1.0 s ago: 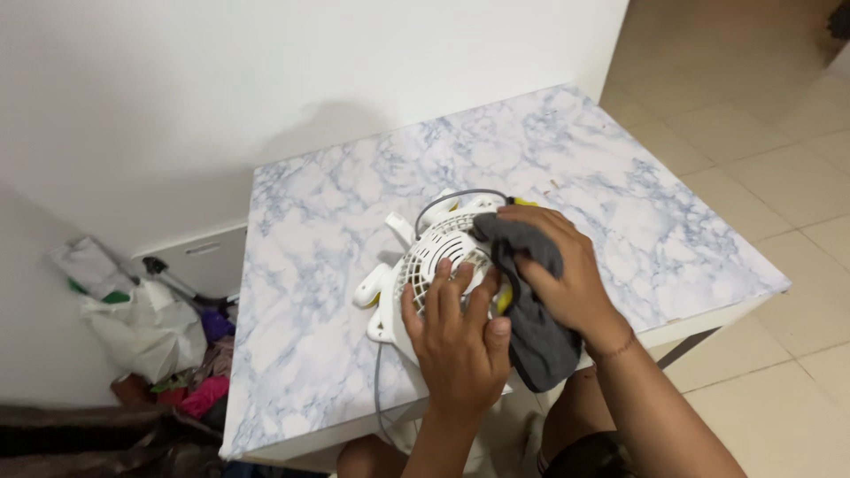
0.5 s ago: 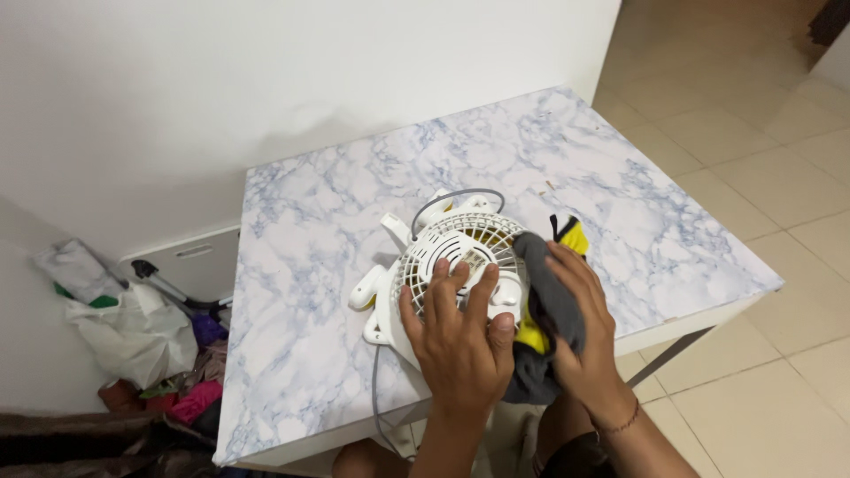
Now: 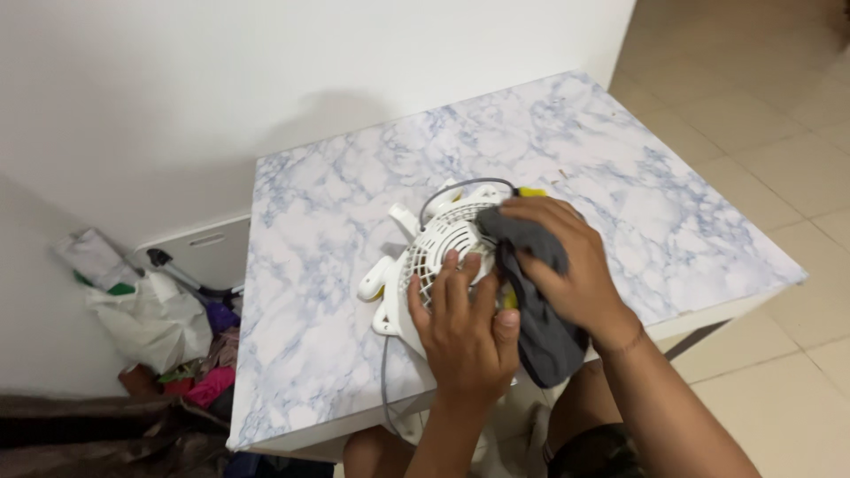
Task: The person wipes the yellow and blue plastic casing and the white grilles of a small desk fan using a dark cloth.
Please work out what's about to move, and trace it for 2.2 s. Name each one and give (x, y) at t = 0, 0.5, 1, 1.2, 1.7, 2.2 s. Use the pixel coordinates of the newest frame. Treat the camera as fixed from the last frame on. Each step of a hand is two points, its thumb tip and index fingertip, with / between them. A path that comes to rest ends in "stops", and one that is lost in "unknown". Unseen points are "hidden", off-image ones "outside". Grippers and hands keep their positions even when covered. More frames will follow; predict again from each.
small white desk fan: (458, 279) (467, 283) (485, 295) (490, 295) (490, 281) (494, 285)
dark gray and yellow cloth: (539, 289) (558, 305) (553, 279) (558, 278) (574, 286) (572, 277)
left hand: (511, 304)/(497, 270) (511, 299)/(501, 266) (527, 314)/(495, 276) (508, 308)/(494, 282) (519, 285)/(508, 250) (530, 297)/(533, 261)
right hand: (527, 256)/(512, 210) (575, 311)/(562, 254) (537, 235)/(517, 202) (551, 234)/(539, 209) (573, 253)/(570, 215) (572, 244)/(563, 223)

